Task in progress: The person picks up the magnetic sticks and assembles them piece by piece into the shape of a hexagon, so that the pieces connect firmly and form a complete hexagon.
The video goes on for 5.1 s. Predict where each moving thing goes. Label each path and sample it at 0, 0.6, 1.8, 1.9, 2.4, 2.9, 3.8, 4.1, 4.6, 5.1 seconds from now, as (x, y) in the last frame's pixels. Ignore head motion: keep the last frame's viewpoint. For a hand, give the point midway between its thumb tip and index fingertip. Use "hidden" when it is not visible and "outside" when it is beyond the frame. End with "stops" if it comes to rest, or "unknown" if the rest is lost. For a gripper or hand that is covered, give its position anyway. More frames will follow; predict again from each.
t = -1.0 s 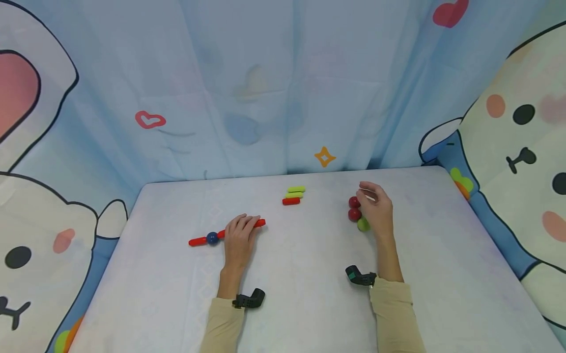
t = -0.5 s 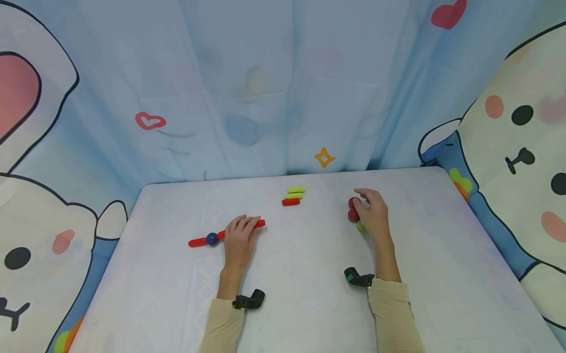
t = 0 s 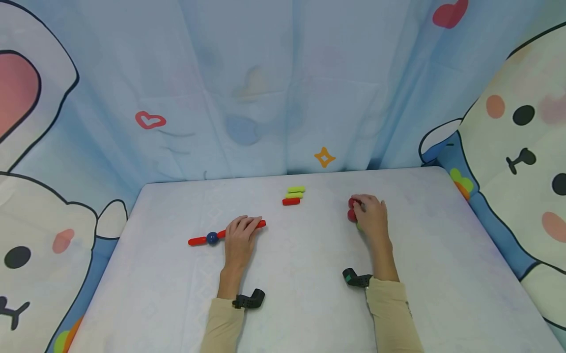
red magnetic ball: (353, 203) (353, 203) (342, 191) (341, 192) (330, 195) (297, 210) (280, 222) (278, 223) (275, 224) (264, 219)
right hand: (368, 199) (364, 201) (356, 187) (354, 188) (343, 192) (311, 208) (295, 220) (293, 221) (292, 222) (297, 218)

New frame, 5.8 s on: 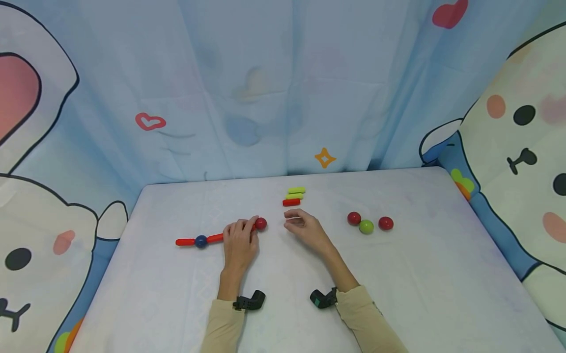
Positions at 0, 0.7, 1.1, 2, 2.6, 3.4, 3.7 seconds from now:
red magnetic stick: (291, 202) (291, 202) (290, 203) (292, 204) (292, 216) (286, 222) (284, 224)
right hand: (300, 218) (304, 205) (306, 204) (308, 206) (310, 214) (303, 219) (301, 221)

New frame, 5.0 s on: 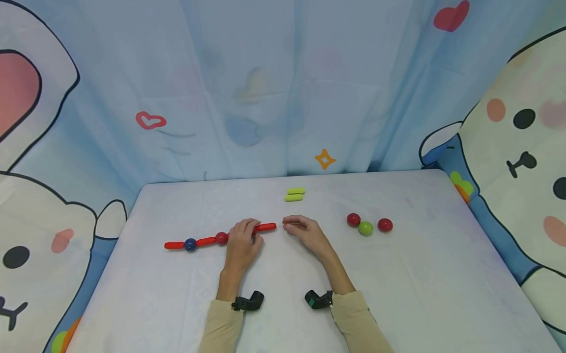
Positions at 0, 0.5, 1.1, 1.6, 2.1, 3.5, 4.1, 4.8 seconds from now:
red magnetic ball: (354, 220) (354, 220) (354, 220) (354, 220) (354, 220) (354, 218) (352, 211) (337, 207)
right hand: (299, 221) (301, 221) (305, 215) (327, 214) (360, 203) (362, 216) (362, 209) (349, 205)

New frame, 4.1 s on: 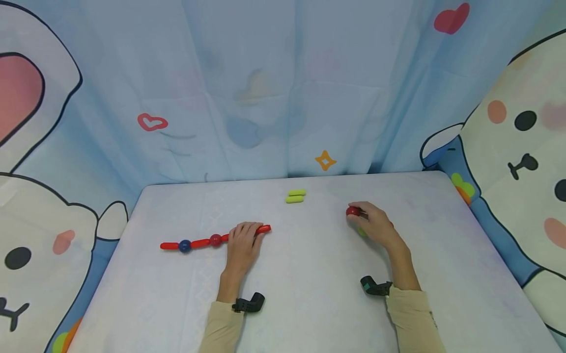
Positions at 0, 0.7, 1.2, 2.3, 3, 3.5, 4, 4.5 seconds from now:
red magnetic stick: (264, 229) (264, 229) (267, 229) (271, 231) (274, 233) (274, 236) (267, 233) (265, 233)
red magnetic ball: (353, 213) (338, 209) (313, 215) (294, 227) (288, 231) (287, 233) (279, 232) (277, 232)
left hand: (280, 227) (281, 226) (283, 227) (287, 229) (290, 232) (291, 234) (285, 231) (283, 229)
right hand: (363, 210) (350, 206) (327, 212) (307, 221) (302, 226) (301, 229) (307, 225) (310, 223)

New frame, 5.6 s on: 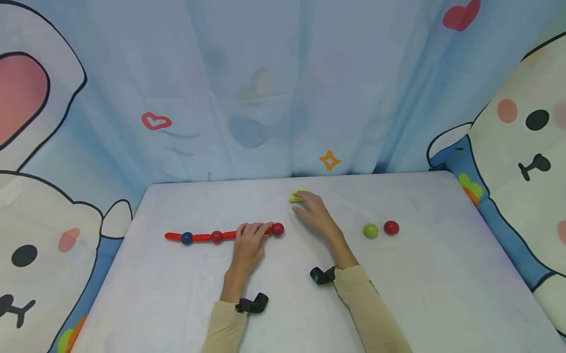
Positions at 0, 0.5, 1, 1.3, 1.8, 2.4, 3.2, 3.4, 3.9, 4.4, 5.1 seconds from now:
yellow-green magnetic stick: (296, 200) (297, 205) (302, 216) (307, 219) (314, 220) (309, 223) (300, 227) (298, 228) (294, 229) (290, 230) (283, 232)
right hand: (309, 200) (312, 204) (316, 216) (316, 217) (322, 217) (319, 219) (311, 225) (309, 226) (304, 227) (303, 228) (306, 225)

